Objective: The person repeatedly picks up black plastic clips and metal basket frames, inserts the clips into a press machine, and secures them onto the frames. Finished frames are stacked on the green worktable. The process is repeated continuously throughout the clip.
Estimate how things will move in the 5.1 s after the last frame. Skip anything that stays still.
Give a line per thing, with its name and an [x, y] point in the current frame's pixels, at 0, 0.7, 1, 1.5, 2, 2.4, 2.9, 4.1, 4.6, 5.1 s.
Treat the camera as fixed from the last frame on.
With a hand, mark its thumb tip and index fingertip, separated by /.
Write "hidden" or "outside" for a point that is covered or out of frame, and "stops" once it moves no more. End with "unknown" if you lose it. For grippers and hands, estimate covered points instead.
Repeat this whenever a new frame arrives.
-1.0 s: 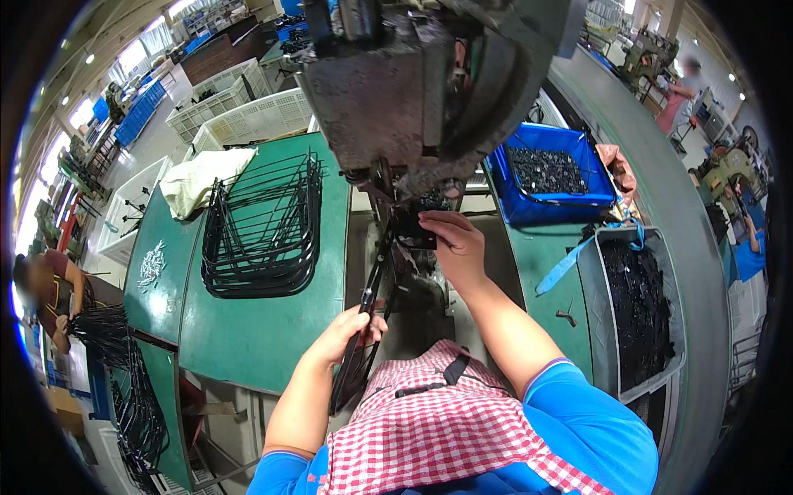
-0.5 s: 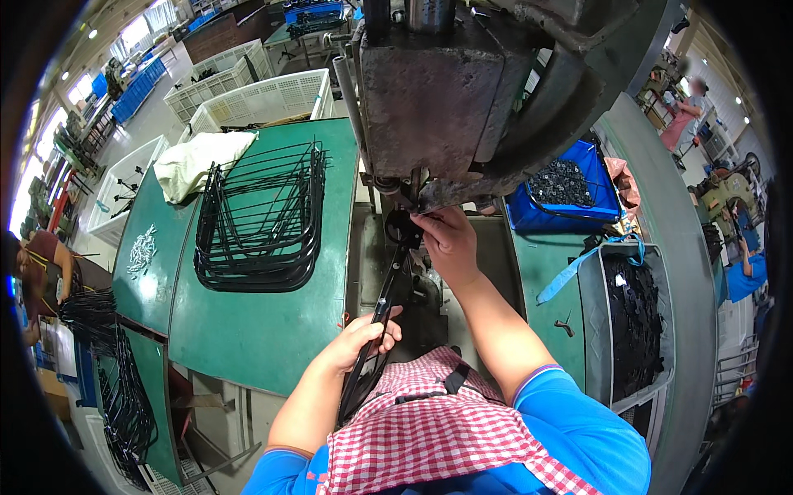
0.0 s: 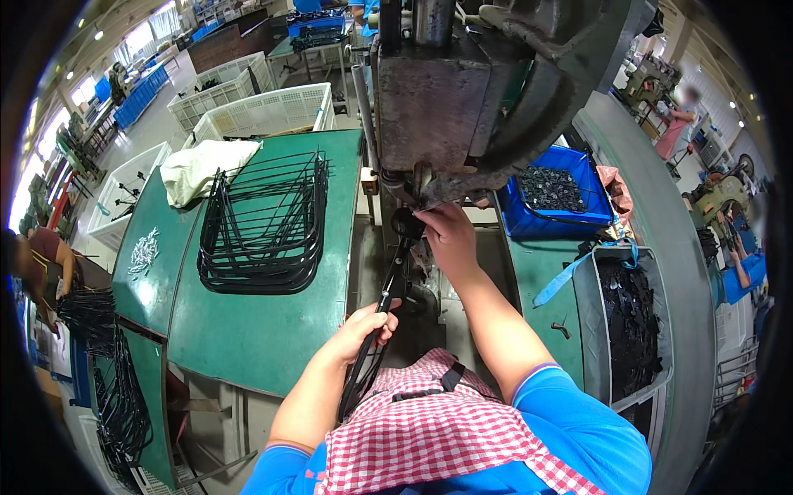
black metal basket frame: [383, 303] [381, 304] [375, 305] [417, 400] [489, 349] [401, 316] [382, 304] [373, 308] [377, 318] [388, 350]
left hand: [386, 316]/[397, 304] [382, 315]/[396, 306] [382, 327]/[392, 310] [326, 466]/[350, 448] [482, 386]/[444, 345] [421, 343]/[415, 325] [391, 323]/[392, 319] [372, 317]/[382, 299] [377, 313]/[372, 293] [376, 313]/[377, 294]
right hand: [428, 225]/[420, 213] [426, 232]/[424, 223] [444, 237]/[445, 225] [551, 290]/[501, 301] [465, 332]/[466, 339] [391, 266]/[393, 277] [385, 255]/[384, 267] [397, 234]/[402, 219] [594, 283]/[609, 281] [589, 311]/[600, 313]

